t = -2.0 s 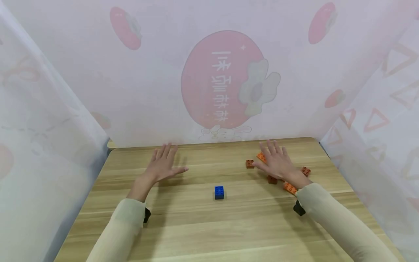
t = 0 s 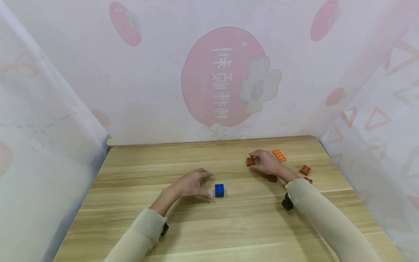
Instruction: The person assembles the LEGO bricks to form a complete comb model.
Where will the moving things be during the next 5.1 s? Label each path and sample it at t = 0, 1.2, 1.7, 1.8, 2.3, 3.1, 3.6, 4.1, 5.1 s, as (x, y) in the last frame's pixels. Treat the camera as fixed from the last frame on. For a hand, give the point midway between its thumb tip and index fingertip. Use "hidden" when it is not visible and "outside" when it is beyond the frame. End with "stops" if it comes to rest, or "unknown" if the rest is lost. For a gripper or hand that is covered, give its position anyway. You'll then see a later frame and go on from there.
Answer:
brown square LEGO brick: (250, 162) (250, 161) (250, 161) (249, 161) (243, 164) (230, 173) (224, 179) (221, 181) (220, 184)
right hand: (241, 161) (241, 161) (241, 161) (241, 161) (235, 164) (221, 172) (215, 180) (212, 182) (212, 184)

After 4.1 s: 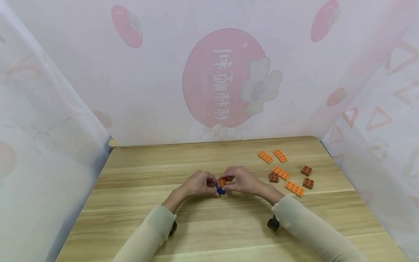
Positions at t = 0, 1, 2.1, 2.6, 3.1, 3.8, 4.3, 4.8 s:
right hand: (213, 183) (213, 184) (212, 184) (212, 184) (215, 183) (232, 180) (246, 179) (257, 177)

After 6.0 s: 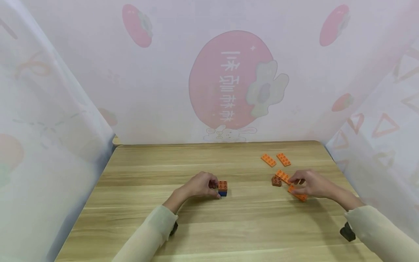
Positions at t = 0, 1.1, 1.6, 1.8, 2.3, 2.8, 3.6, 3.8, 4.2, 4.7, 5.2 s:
flat orange LEGO plate: (298, 194) (296, 191) (296, 192) (296, 191) (295, 188) (289, 183) (277, 178) (274, 178) (267, 178) (258, 177) (248, 178)
right hand: (281, 186) (283, 191) (282, 190) (282, 190) (281, 186) (275, 182) (261, 178) (258, 177) (252, 177) (245, 177) (235, 177)

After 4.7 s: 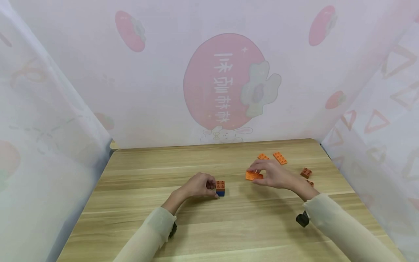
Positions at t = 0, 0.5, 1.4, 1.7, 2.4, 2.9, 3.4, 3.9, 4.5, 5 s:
flat orange LEGO plate: (254, 176) (244, 177) (230, 180) (228, 181) (225, 183) stops
right hand: (241, 176) (232, 177) (218, 181) (216, 182) (212, 184) stops

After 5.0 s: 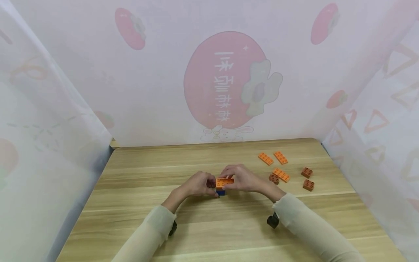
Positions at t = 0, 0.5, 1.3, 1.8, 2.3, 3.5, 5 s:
right hand: (213, 183) (222, 177) (238, 175) (247, 174) (256, 173) (265, 179) (259, 175)

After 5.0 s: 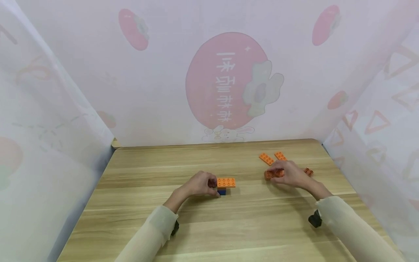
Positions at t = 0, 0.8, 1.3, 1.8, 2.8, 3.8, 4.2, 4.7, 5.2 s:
brown square LEGO brick: (269, 175) (257, 172) (246, 171) (236, 174) (224, 179) stops
right hand: (260, 175) (249, 172) (239, 172) (228, 174) (215, 180) stops

